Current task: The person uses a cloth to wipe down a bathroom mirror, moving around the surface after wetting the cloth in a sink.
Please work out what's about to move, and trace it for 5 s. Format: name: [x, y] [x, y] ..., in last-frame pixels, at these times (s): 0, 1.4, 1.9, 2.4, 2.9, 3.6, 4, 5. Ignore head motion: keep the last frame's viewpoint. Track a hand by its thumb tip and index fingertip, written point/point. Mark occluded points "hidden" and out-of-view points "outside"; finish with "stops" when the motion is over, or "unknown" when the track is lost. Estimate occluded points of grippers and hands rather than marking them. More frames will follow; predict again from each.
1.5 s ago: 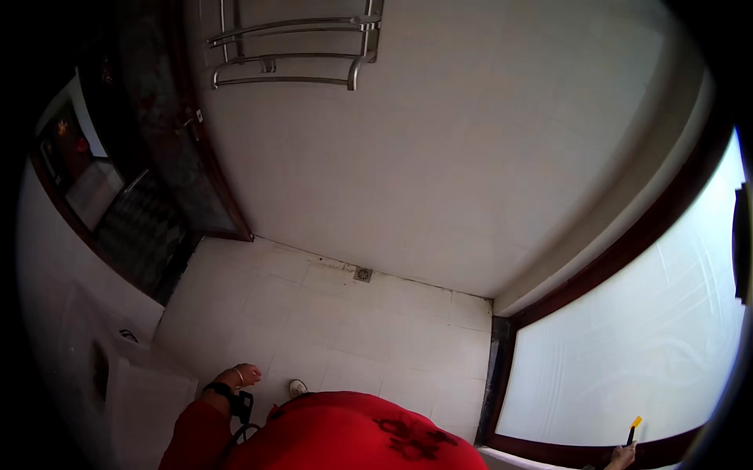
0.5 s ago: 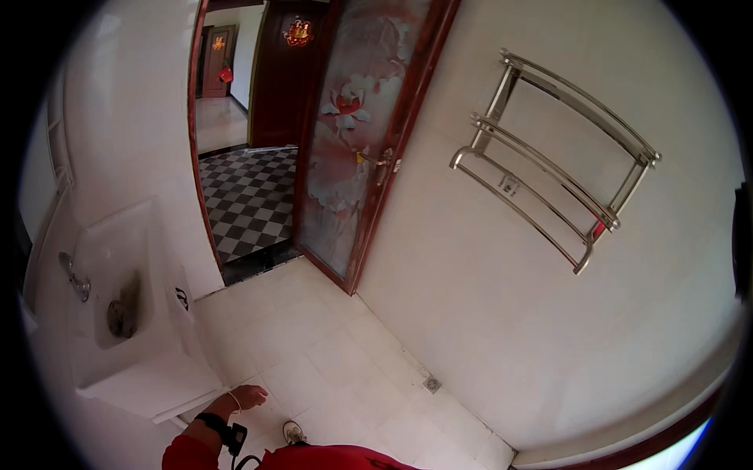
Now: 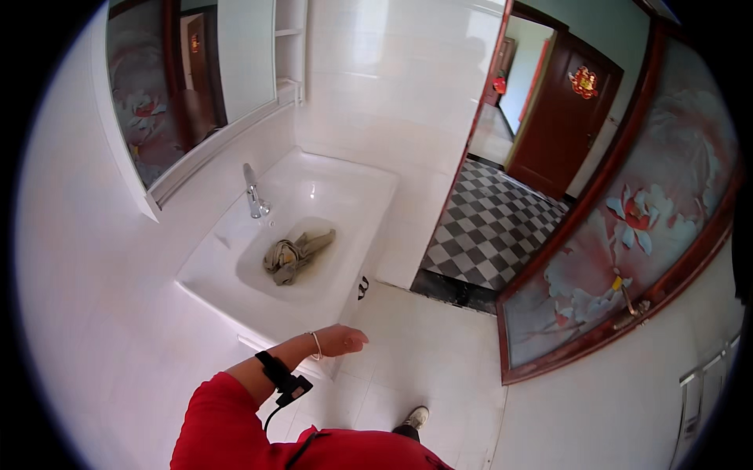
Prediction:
translucent tape roll: hidden [266, 86] [369, 126] [352, 156] [325, 176] [339, 182] [343, 171] [281, 70]
thin whitish tape strip: hidden hidden [377, 155] [370, 165] [363, 182] [354, 176] [360, 184] [450, 169]
left hand: [353, 352]/[357, 346] [262, 88]/[257, 87] [362, 145]/[362, 137] [342, 164]/[347, 162] [315, 180]/[323, 182] [341, 192]/[334, 189] [334, 181]/[331, 183] [275, 80]/[274, 77]
right hand: outside [475, 277]/[474, 275] [384, 152]/[366, 149] [383, 172]/[385, 181] [377, 184]/[367, 187] [375, 171]/[372, 176] [387, 184]/[384, 188] [453, 169]/[448, 172]

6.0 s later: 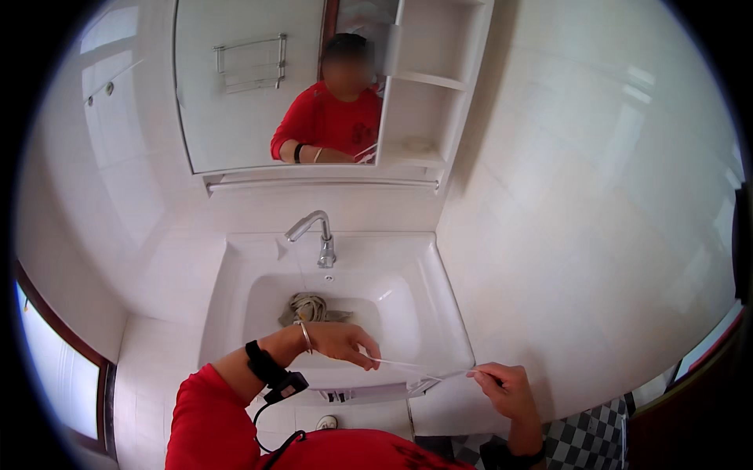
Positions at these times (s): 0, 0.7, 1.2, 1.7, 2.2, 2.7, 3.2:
thin whitish tape strip: [421, 370] [267, 382] [185, 398] [110, 396] [78, 394] [59, 385] [42, 338]
left hand: [371, 369]/[374, 369] [195, 396]/[199, 400] [125, 404]/[130, 410] [102, 396]/[103, 396] [73, 398]/[79, 401] unknown
right hand: [477, 374]/[472, 374] [383, 352]/[379, 360] [263, 356]/[255, 346] [105, 394]/[104, 392] [78, 389]/[82, 391] [58, 379]/[61, 381] [42, 335]/[44, 338]

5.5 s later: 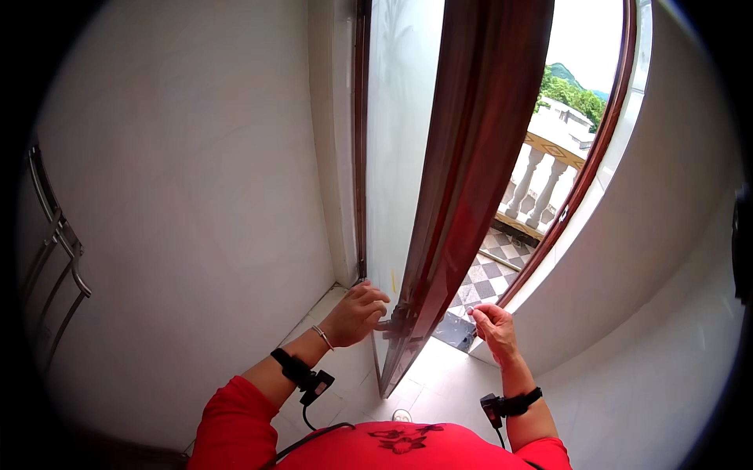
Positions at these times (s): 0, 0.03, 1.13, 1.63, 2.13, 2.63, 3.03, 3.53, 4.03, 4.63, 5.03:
thin whitish tape strip: [469, 311] [469, 302] [331, 282] [271, 261] [249, 283] [241, 285] [248, 306] [291, 264] [239, 285] [242, 280] [239, 278]
frosted glass door with red-brown frame: [412, 164] [402, 164] [265, 157] stops
left hand: [381, 314]/[384, 312] [374, 309]/[380, 302] [280, 290]/[275, 288] [260, 279]/[258, 280] [233, 278]/[232, 279] [233, 277]/[238, 279] [235, 278]/[240, 280] [237, 284]/[239, 286] [228, 279]/[226, 279] [231, 275]/[227, 273] [229, 273]/[222, 270]
right hand: [476, 312]/[471, 314] [472, 304]/[468, 306] [287, 275]/[286, 277] [281, 249]/[283, 249] [255, 285]/[259, 294] [241, 292]/[241, 304] [250, 287]/[245, 287] [242, 287]/[242, 290] [231, 269]/[230, 266] stops

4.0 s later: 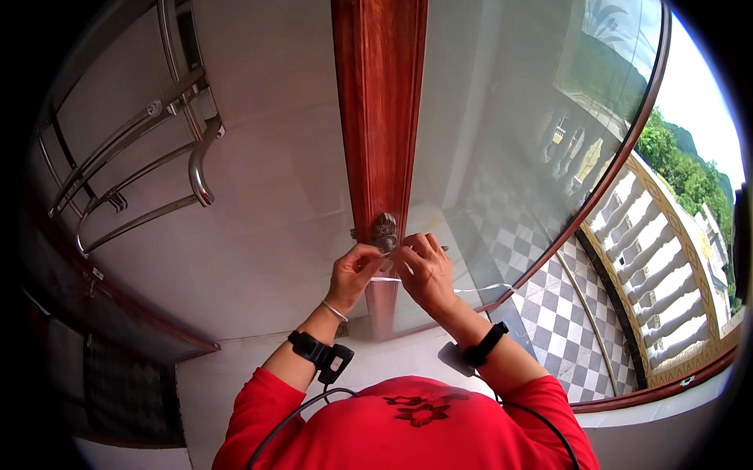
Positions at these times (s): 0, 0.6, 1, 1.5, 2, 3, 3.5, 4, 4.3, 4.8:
thin whitish tape strip: [394, 280] [401, 277] [400, 273] [399, 273] [400, 276] [388, 271] [388, 286] [394, 266] [390, 249] [385, 253]
left hand: [382, 261]/[380, 259] [390, 259]/[386, 254] [389, 256]/[383, 249] [386, 261]/[383, 255] [385, 255]/[386, 253] [385, 255]/[385, 249] [380, 264]/[384, 263] [374, 247]/[372, 244] [376, 241]/[373, 237] [374, 239]/[371, 236]
right hand: [398, 260]/[399, 256] [395, 250]/[400, 250] [394, 252]/[395, 249] [396, 255]/[395, 248] [396, 252]/[394, 247] [401, 264]/[396, 260] [403, 277]/[397, 274] [403, 242]/[401, 237] [402, 239]/[398, 233] [398, 239]/[393, 234]

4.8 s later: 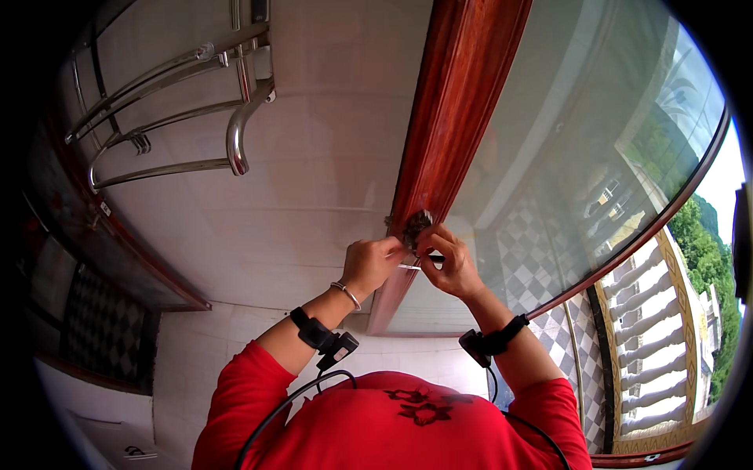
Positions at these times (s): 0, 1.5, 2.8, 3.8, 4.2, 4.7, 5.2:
thin whitish tape strip: [411, 268] [280, 122] [270, 111] [263, 116] [268, 118] [310, 156] [261, 123]
left hand: [403, 251]/[400, 246] [212, 129]/[217, 129] [225, 137]/[226, 143] [224, 90]/[232, 93] [237, 99]/[250, 97] [225, 112]/[218, 111] [255, 142]/[252, 142]
right hand: [428, 258]/[425, 252] [291, 112]/[296, 119] [277, 93]/[279, 100] [276, 98]/[279, 101] [257, 87]/[263, 86] [281, 75]/[286, 72] [252, 125]/[261, 140]

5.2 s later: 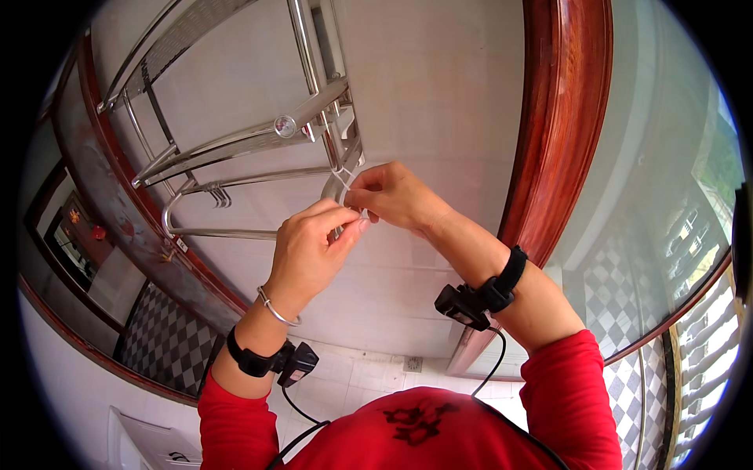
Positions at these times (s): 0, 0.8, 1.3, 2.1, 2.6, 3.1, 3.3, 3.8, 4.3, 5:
thin whitish tape strip: [356, 194] [361, 187] [398, 199] [391, 204] [382, 201] [375, 187] [381, 200] [382, 199] [383, 201] [384, 208]
left hand: [353, 216]/[349, 215] [350, 179]/[353, 173] [371, 181]/[370, 180] [349, 177]/[341, 178] [338, 182]/[337, 181] [348, 184]/[347, 181] [351, 187]/[350, 186] [350, 181]/[357, 182] [357, 179]/[358, 173] [303, 164]/[300, 159]
right hand: [346, 194]/[356, 209] [371, 185]/[371, 186] [374, 177]/[375, 188] [370, 189]/[372, 200] [367, 183]/[371, 193] [394, 168]/[395, 175] [384, 185]/[385, 194] [356, 178]/[355, 190] [353, 175]/[357, 195] [354, 181]/[363, 192]

